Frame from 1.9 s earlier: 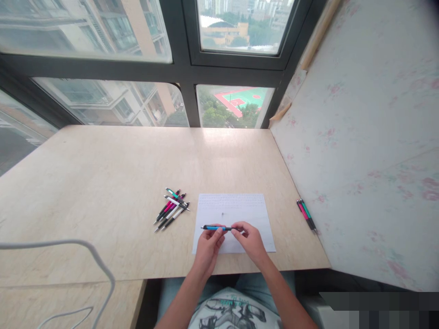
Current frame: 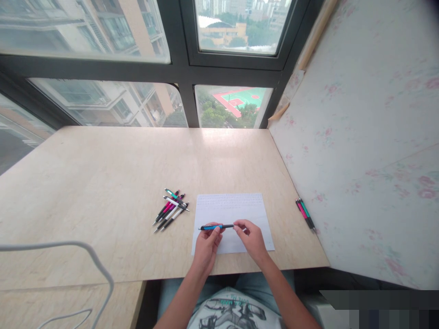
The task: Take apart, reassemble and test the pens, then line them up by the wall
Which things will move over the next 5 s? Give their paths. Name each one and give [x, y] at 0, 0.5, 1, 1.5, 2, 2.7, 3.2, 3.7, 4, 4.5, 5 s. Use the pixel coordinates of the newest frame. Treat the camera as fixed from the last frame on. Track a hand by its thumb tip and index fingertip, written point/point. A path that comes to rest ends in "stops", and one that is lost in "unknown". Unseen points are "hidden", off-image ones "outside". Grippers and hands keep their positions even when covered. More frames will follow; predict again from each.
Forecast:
blue pen with black grip: [217, 227] [219, 228] [219, 227] [219, 228] [220, 228] [261, 229] [258, 211] [256, 214] [260, 212] [255, 213] [256, 213]
left hand: [219, 228]/[217, 225] [223, 229]/[219, 226] [222, 229]/[218, 226] [222, 229]/[218, 226] [223, 229]/[220, 226] [229, 233]/[231, 225] [227, 234]/[230, 228] stops
right hand: [236, 227]/[233, 226] [240, 224]/[238, 238] [238, 226]/[237, 238] [237, 228]/[239, 239] [239, 227]/[240, 239] [247, 218]/[246, 220] [247, 203]/[249, 212] [247, 206]/[245, 203] [251, 210]/[246, 209] [254, 212]/[265, 197] [255, 212]/[266, 198]

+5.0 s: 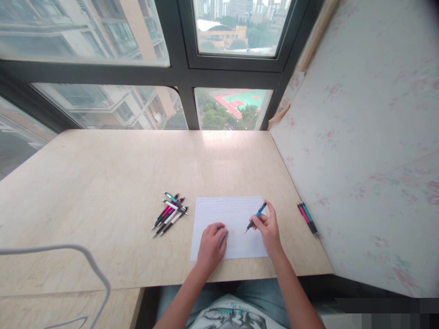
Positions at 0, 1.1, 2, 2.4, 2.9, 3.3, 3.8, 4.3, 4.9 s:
blue pen with black grip: [256, 218] [265, 216] [257, 216] [259, 219] [257, 215] [256, 216] [256, 216] [258, 214] [266, 213]
right hand: [255, 216]/[266, 201] [255, 213]/[259, 217] [246, 208]/[248, 216] [247, 209]/[246, 212] [247, 208]/[248, 217] [246, 208]/[248, 218] [247, 208]/[249, 218] [248, 207]/[250, 218] [253, 205]/[253, 213]

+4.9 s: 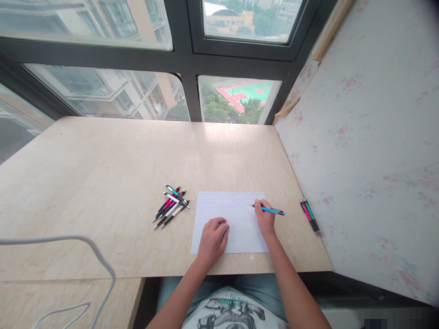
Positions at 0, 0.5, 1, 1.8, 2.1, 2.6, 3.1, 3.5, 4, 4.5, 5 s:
blue pen with black grip: [268, 209] [258, 208] [254, 214] [249, 223] [243, 229] [239, 229] [236, 228] [234, 228] [230, 226] [236, 229] [241, 226]
left hand: [225, 232]/[231, 230] [219, 231]/[225, 229] [212, 226]/[215, 225] [232, 233]/[233, 231] [240, 241]/[239, 234] [239, 239]/[237, 232] [239, 239]/[238, 229] [238, 237]/[236, 232] [233, 230]/[230, 228] [239, 235]/[239, 231] [243, 237]/[242, 234]
right hand: [256, 201]/[255, 209] [256, 202]/[257, 194] [251, 208]/[257, 196] [245, 215]/[253, 201] [245, 222]/[245, 205] [238, 225]/[242, 205] [240, 223]/[238, 227] [238, 225]/[237, 230] [247, 219]/[244, 224] [239, 225]/[239, 207] [240, 224]/[245, 203]

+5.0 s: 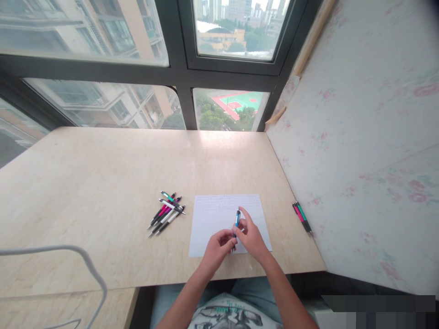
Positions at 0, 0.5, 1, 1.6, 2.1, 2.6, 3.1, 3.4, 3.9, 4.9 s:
blue pen with black grip: [236, 229] [257, 218] [255, 211] [255, 207] [257, 211] [279, 213] [287, 218] [291, 217] [297, 216] [297, 219]
left hand: [238, 240]/[238, 238] [217, 230]/[220, 226] [219, 231]/[223, 228] [217, 231]/[222, 228] [217, 231]/[222, 229] [218, 232]/[223, 230] [218, 231]/[222, 230] [219, 230]/[222, 229] [219, 230]/[223, 229] [181, 218]/[185, 214]
right hand: [235, 228]/[239, 207] [256, 214]/[265, 202] [256, 206]/[264, 197] [256, 203]/[264, 195] [257, 207]/[256, 200] [277, 215]/[275, 210] [290, 223]/[290, 218] [295, 224]/[294, 222] [301, 223]/[301, 221] [251, 225]/[247, 225]

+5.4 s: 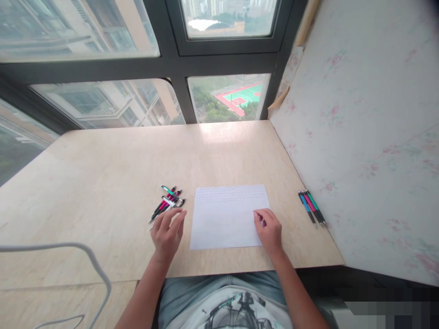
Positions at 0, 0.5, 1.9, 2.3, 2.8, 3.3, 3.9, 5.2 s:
white pen with black grip: [173, 205] [231, 217] [221, 223] stops
left hand: [183, 217]/[187, 213] [240, 248]/[250, 247] [229, 226]/[230, 222] [226, 224]/[229, 225] [224, 223]/[226, 221] [226, 225]/[227, 223] stops
right hand: [259, 215]/[254, 215] [235, 222]/[229, 231] [241, 219]/[241, 224] [238, 224]/[238, 228] [241, 222]/[238, 226] [240, 224]/[238, 230] stops

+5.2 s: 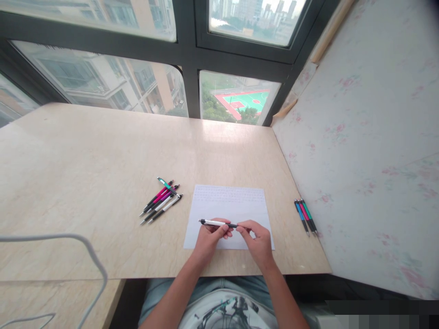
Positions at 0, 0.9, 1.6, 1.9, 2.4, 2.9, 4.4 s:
small silver pen tip cone: [237, 227] [237, 222] [237, 221] [239, 220] [232, 208] [228, 202] [225, 206]
left hand: [229, 226]/[230, 224] [226, 223]/[227, 220] [225, 221]/[226, 218] [224, 220]/[225, 217] [220, 220]/[222, 216] [221, 220]/[222, 216] [221, 223]/[222, 222]
right hand: [240, 227]/[237, 229] [238, 223]/[236, 221] [239, 223]/[237, 222] [242, 221]/[240, 221] [236, 212]/[231, 212] [231, 209]/[226, 203] [238, 223]/[236, 222]

